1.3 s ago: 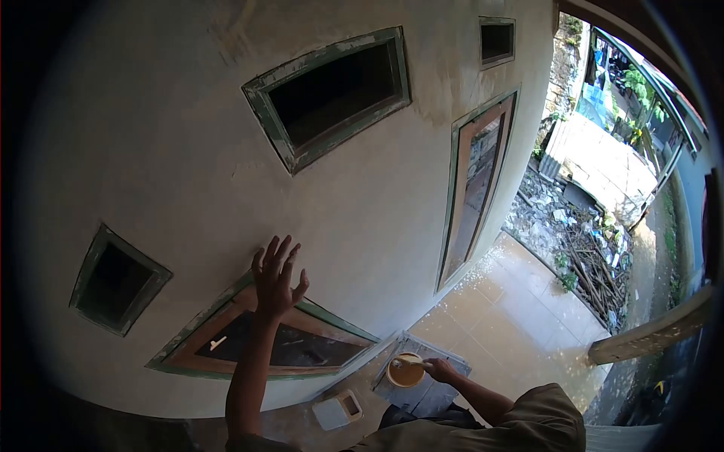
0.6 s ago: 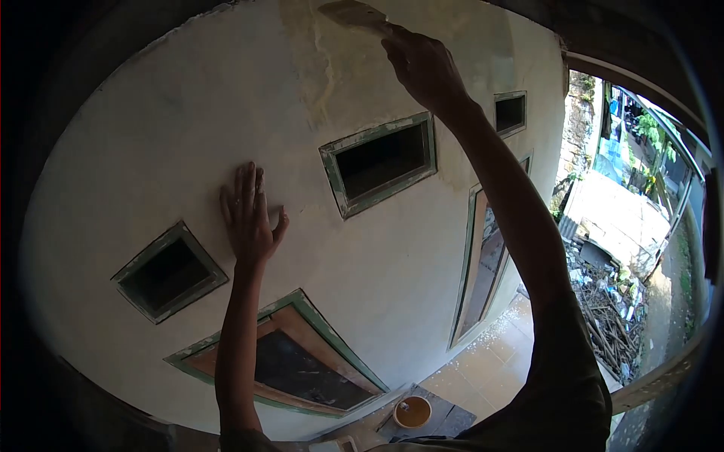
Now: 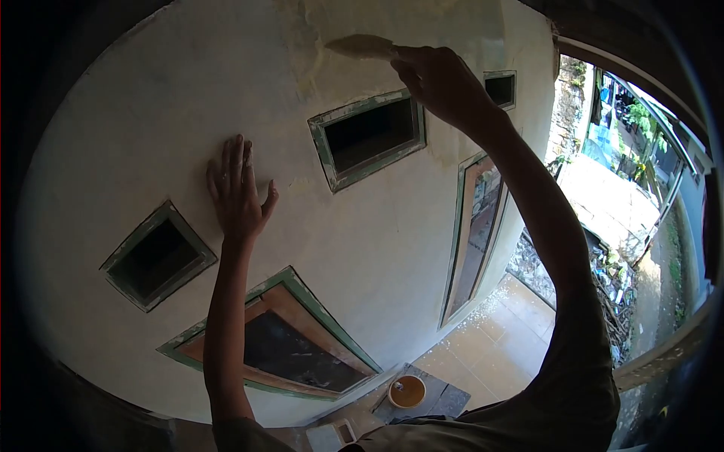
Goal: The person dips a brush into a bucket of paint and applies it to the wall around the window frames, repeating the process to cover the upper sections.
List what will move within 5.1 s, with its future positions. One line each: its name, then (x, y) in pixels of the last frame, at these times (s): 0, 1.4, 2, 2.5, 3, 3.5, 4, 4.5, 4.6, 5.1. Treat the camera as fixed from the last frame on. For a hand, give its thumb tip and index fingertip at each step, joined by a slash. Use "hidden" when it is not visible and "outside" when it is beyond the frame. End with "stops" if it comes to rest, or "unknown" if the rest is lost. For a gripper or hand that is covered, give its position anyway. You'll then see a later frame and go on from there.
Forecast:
wide paintbrush: (371, 47) (387, 81) (378, 70) (370, 62) (373, 72) (376, 82) (335, 2) (324, 7) (342, 63) (358, 63)
right hand: (395, 63)/(393, 53) (414, 81)/(412, 76) outside (392, 50)/(392, 47) outside (404, 72)/(404, 68) outside (348, 4)/(362, 2) (373, 61)/(381, 56) (381, 47)/(381, 42)

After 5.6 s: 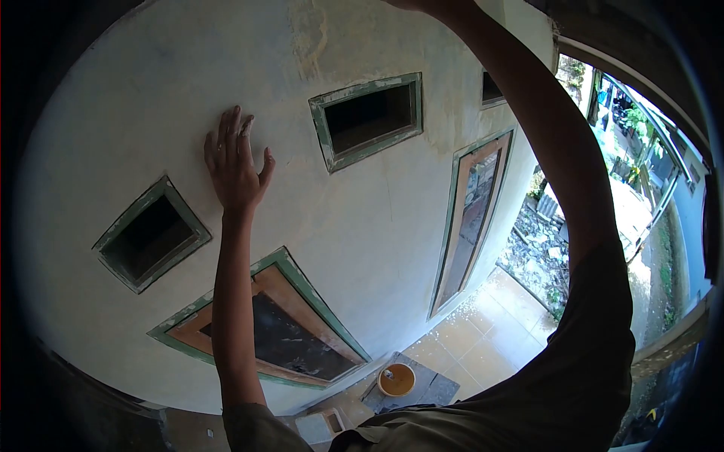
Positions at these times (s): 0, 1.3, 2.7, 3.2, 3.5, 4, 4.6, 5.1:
wide paintbrush: hidden hidden (356, 52) (358, 72) (359, 84) (361, 104) (401, 176) (421, 216)
right hand: outside outside (391, 51)/(395, 49) unknown

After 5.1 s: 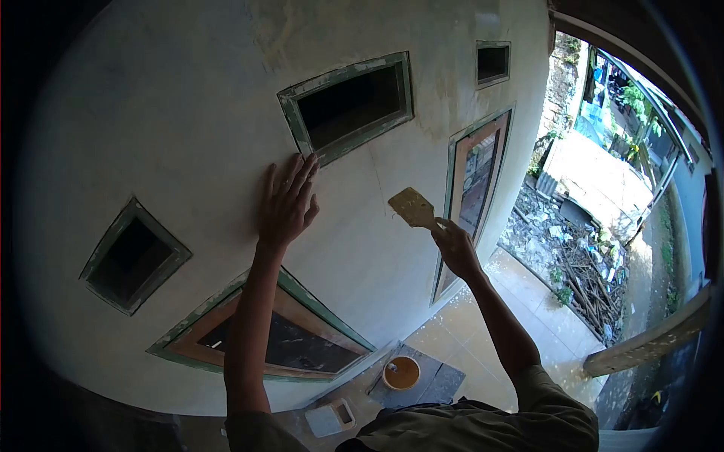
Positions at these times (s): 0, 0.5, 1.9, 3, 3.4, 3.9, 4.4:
wide paintbrush: (416, 211) (391, 163) (397, 149) (403, 265) (406, 202) (402, 260) (414, 259)
right hand: (435, 234)/(438, 218) (409, 191)/(411, 175) (415, 174)/(416, 163) (408, 270)/(412, 272) (419, 221)/(419, 219) (410, 275)/(411, 275) (419, 262)/(424, 262)

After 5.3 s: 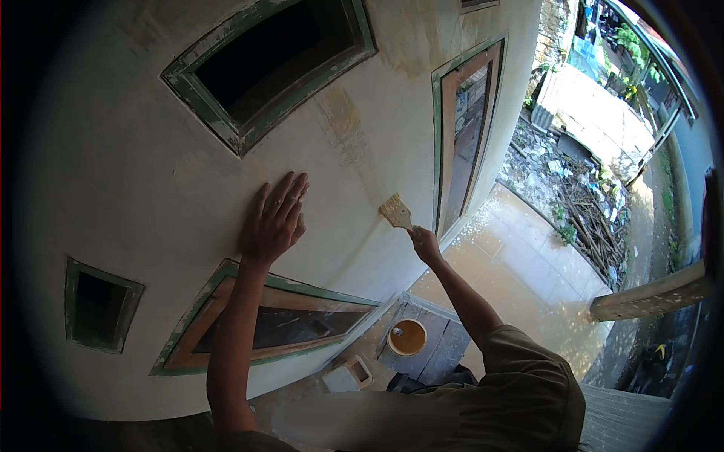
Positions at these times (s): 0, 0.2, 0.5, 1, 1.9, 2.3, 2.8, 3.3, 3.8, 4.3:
wide paintbrush: (398, 214) (408, 241) (389, 214) (361, 94) (413, 313) (411, 331) stops
left hand: (299, 214)/(304, 185) (299, 215)/(304, 185) (298, 215)/(303, 186) (296, 217)/(300, 189) (291, 270)/(292, 248) (356, 330)/(351, 311) (356, 332)/(346, 321) (121, 294)/(93, 290) (109, 290)/(87, 288) (132, 293)/(112, 271)
right hand: (410, 230)/(412, 233) (415, 246)/(419, 244) (397, 214)/(405, 211) (394, 132)/(392, 131) (420, 319)/(426, 319) (416, 338)/(421, 339) (419, 333)/(420, 332) stops

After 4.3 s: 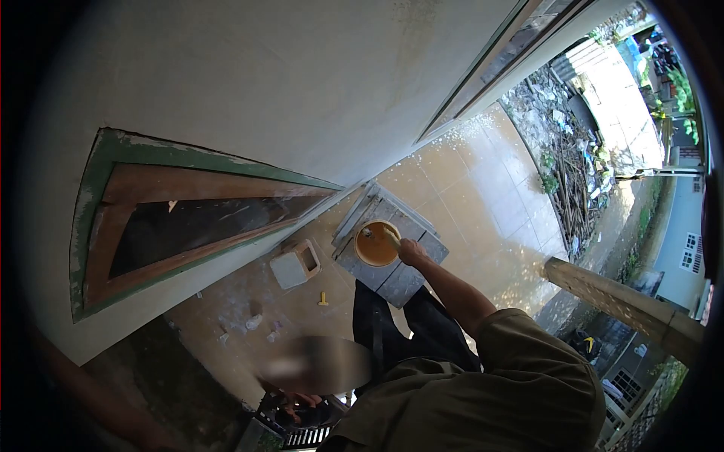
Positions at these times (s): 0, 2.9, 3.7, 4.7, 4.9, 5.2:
wide paintbrush: (393, 237) hidden (390, 249) (392, 261) stops

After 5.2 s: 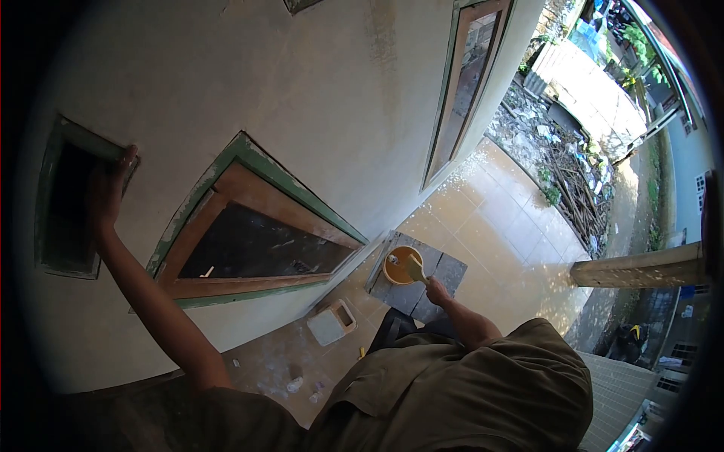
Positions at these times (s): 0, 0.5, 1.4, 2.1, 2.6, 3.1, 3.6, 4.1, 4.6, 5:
wide paintbrush: (415, 269) (410, 223) hidden hidden hidden hidden hidden hidden hidden hidden
left hand: (132, 151)/(118, 151) (129, 151)/(117, 157) (120, 133)/(123, 155) stops
right hand: (429, 285)/(426, 281) (431, 240)/(428, 237) unknown

